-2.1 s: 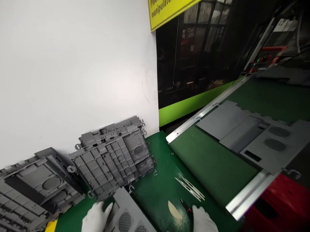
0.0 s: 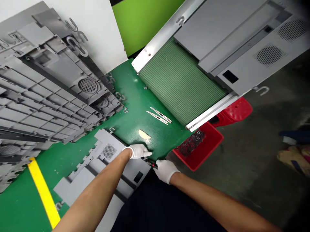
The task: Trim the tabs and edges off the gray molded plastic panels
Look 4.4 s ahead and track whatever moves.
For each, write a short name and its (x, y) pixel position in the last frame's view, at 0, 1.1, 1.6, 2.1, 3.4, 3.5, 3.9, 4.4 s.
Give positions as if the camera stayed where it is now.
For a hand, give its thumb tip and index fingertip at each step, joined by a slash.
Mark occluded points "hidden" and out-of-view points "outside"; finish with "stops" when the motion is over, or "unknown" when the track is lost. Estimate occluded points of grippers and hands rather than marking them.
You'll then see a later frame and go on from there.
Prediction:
gray molded plastic panel: (103, 180) (100, 188) (110, 169) hidden (105, 180) stops
red and black cutting pliers: (153, 165) (152, 163) (166, 162) (151, 157) (126, 141) (126, 141) (125, 140) (128, 139)
small gray plastic hook tab: (145, 159) (145, 160) (223, 160) hidden hidden hidden hidden hidden
small gray plastic hook tab: (112, 130) (112, 130) (112, 130) hidden (126, 136) (126, 136) (125, 135) (125, 132)
left hand: (153, 155)/(143, 158) (153, 156)/(142, 156) (148, 127)/(146, 127) unknown
right hand: (154, 168)/(158, 168) (156, 166)/(158, 166) (166, 167)/(167, 169) (150, 159)/(155, 162) (121, 142)/(132, 148) (122, 142)/(132, 147) (121, 141)/(130, 147) (126, 141)/(135, 147)

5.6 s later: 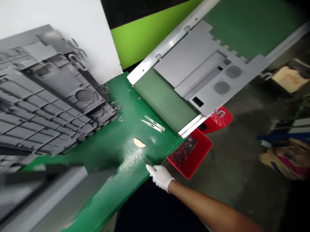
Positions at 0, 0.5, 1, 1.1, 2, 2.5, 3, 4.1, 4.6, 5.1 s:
gray molded plastic panel: hidden hidden hidden (87, 203) (95, 200) (95, 199) (94, 200) (103, 197) (100, 197) (98, 200)
red and black cutting pliers: (148, 163) (148, 162) (147, 177) (145, 179) (143, 178) (141, 175) (146, 171) (122, 161) (116, 161) (116, 161)
small gray plastic hook tab: hidden (134, 170) (136, 171) (136, 171) (138, 172) (137, 169) (139, 160) hidden hidden hidden
small gray plastic hook tab: hidden (108, 146) (108, 146) (108, 146) (108, 146) (108, 146) (108, 146) (114, 150) (111, 153) (111, 153)
right hand: (148, 165)/(152, 177) (145, 163)/(153, 172) (146, 180)/(154, 184) (145, 181)/(152, 184) (141, 180)/(148, 182) (139, 178)/(146, 179) (146, 174)/(152, 178) (120, 162)/(128, 168) (114, 162)/(123, 167) (113, 162)/(122, 166)

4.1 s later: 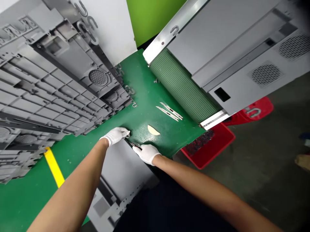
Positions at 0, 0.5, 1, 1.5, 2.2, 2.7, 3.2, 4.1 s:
gray molded plastic panel: (119, 177) (116, 178) (114, 179) (113, 181) (112, 182) (113, 182) (107, 169) hidden
red and black cutting pliers: (135, 146) (130, 145) (130, 145) (128, 144) (128, 143) (131, 141) (142, 138) (163, 132)
thin metal trimming blade: (171, 111) (171, 111) (171, 111) (171, 111) (171, 111) (171, 111) (171, 111) (159, 109)
left hand: (132, 133)/(129, 137) (130, 134)/(127, 138) (128, 135)/(126, 138) (127, 135)/(125, 137) (127, 134)/(125, 137) (126, 130)/(125, 133) (179, 137)/(176, 130) outside
right hand: (133, 147)/(140, 153) (127, 146)/(136, 151) (126, 146)/(135, 151) (124, 145)/(132, 149) (124, 145)/(133, 150) (130, 143)/(137, 149) unknown

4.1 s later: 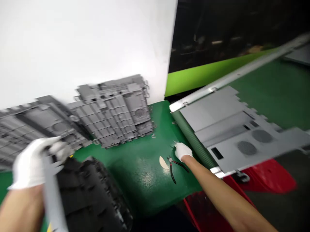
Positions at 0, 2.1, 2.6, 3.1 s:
thin metal trimming blade: (176, 144) hidden outside (30, 185)
left hand: (76, 139)/(71, 151) (40, 162)/(34, 175) (37, 163)/(36, 175) (35, 162)/(35, 175)

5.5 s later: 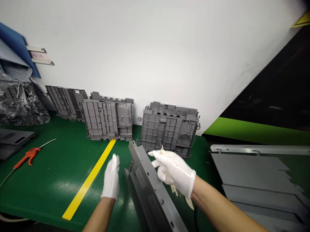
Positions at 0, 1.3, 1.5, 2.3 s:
gray molded plastic panel: (153, 193) (138, 199) (138, 200) (139, 203)
thin metal trimming blade: (162, 148) (127, 152) stops
left hand: (118, 157)/(123, 154) (132, 140)/(127, 147) stops
right hand: (152, 151)/(149, 155) (129, 152)/(143, 152) stops

